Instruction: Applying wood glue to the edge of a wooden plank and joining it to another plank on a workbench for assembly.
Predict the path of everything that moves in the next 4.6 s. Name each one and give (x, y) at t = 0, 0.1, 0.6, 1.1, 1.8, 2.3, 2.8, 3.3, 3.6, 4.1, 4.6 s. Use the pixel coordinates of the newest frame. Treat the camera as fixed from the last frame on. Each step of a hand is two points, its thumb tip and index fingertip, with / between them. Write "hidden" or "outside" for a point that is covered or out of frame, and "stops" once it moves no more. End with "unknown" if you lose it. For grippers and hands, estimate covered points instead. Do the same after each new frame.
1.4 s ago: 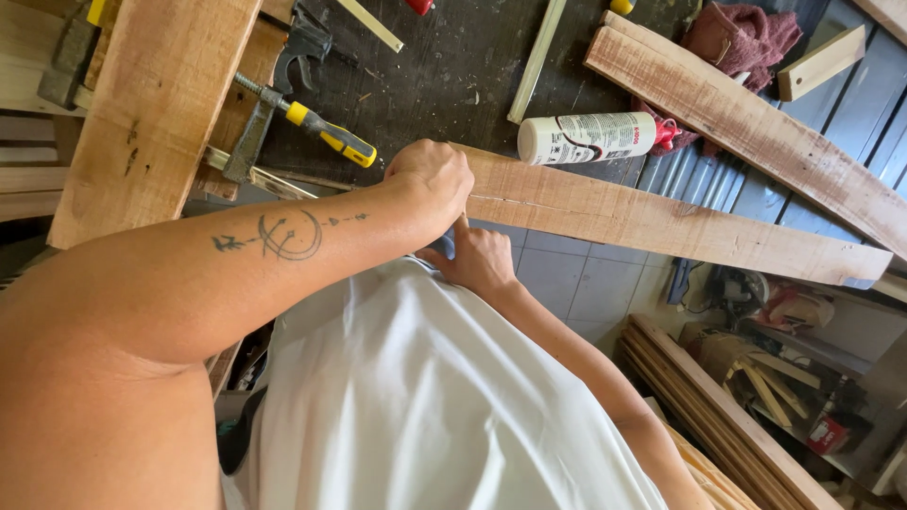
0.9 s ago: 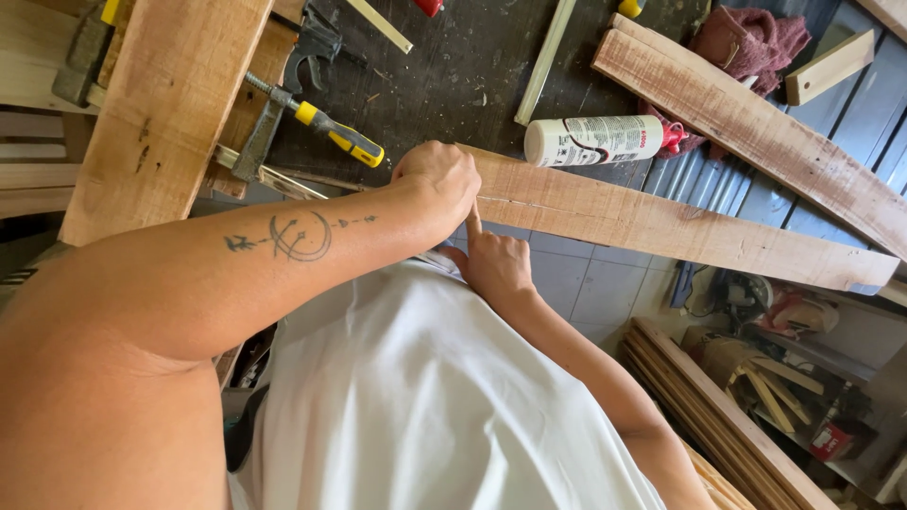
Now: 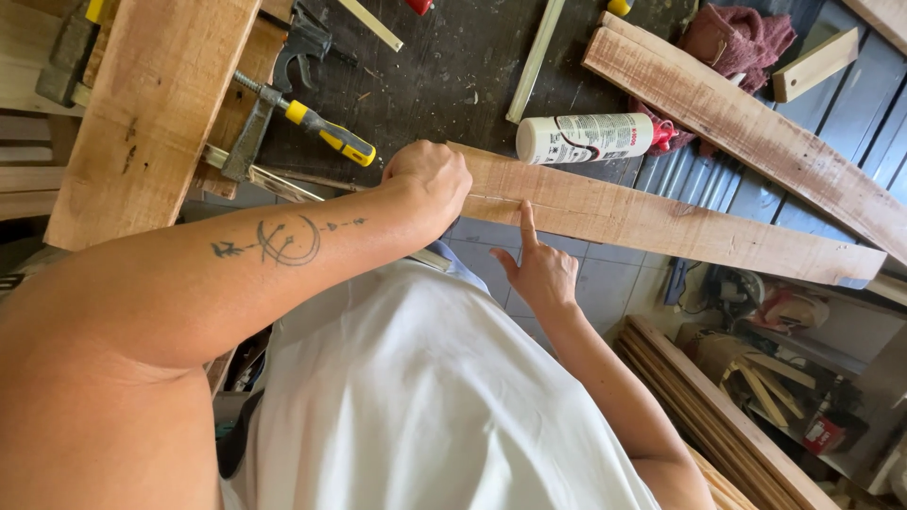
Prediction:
grey utility knife: hidden hidden hidden hidden hidden (390, 164) (442, 104) (404, 75) stops
left hand: (440, 186)/(432, 195) (440, 188)/(431, 194) (435, 186)/(429, 195) (442, 183)/(435, 190) (390, 168)/(386, 187) (367, 171)/(367, 180) (416, 129)/(435, 89) (436, 214)/(466, 154) (436, 202)/(469, 145) (441, 210)/(481, 128) (437, 207)/(478, 137)
right hand: (495, 251)/(530, 202) (499, 253)/(535, 203) (526, 252)/(568, 211) (450, 254)/(478, 194) (462, 216)/(469, 176) (441, 228)/(438, 200) (485, 226)/(512, 151) (485, 225)/(506, 167) (483, 223)/(510, 154) (548, 240)/(597, 170) (567, 234)/(594, 169)

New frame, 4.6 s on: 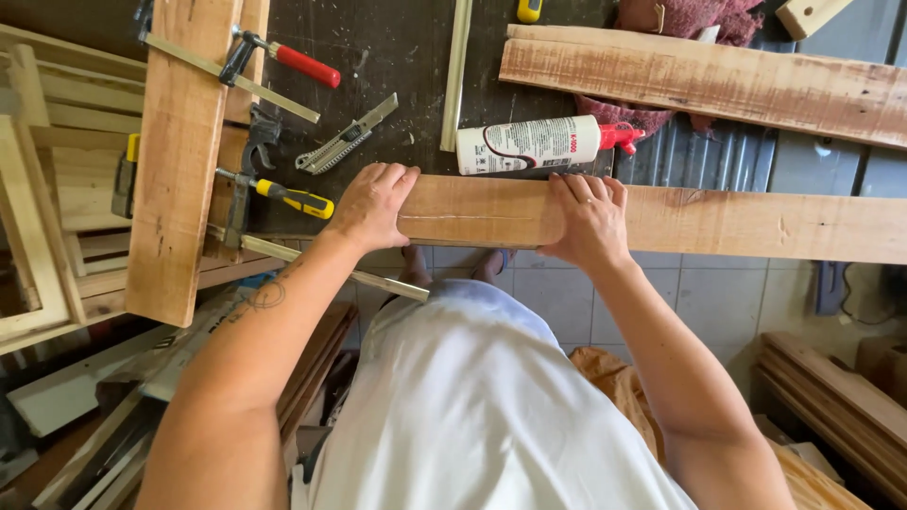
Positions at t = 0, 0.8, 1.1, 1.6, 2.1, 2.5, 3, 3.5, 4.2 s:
left hand: (401, 242)/(417, 173) (401, 240)/(416, 176) (401, 242)/(417, 178) (403, 241)/(417, 169) (399, 241)/(413, 169) (399, 239)/(413, 173) (404, 243)/(413, 171) (580, 259)/(582, 234) (870, 379)/(862, 385)
right hand: (546, 249)/(553, 176) (533, 260)/(553, 178) (569, 271)/(589, 244) (651, 278)/(679, 248) (675, 267)/(694, 193) (675, 263)/(694, 183) (659, 256)/(696, 176) (733, 306)/(746, 314) outside

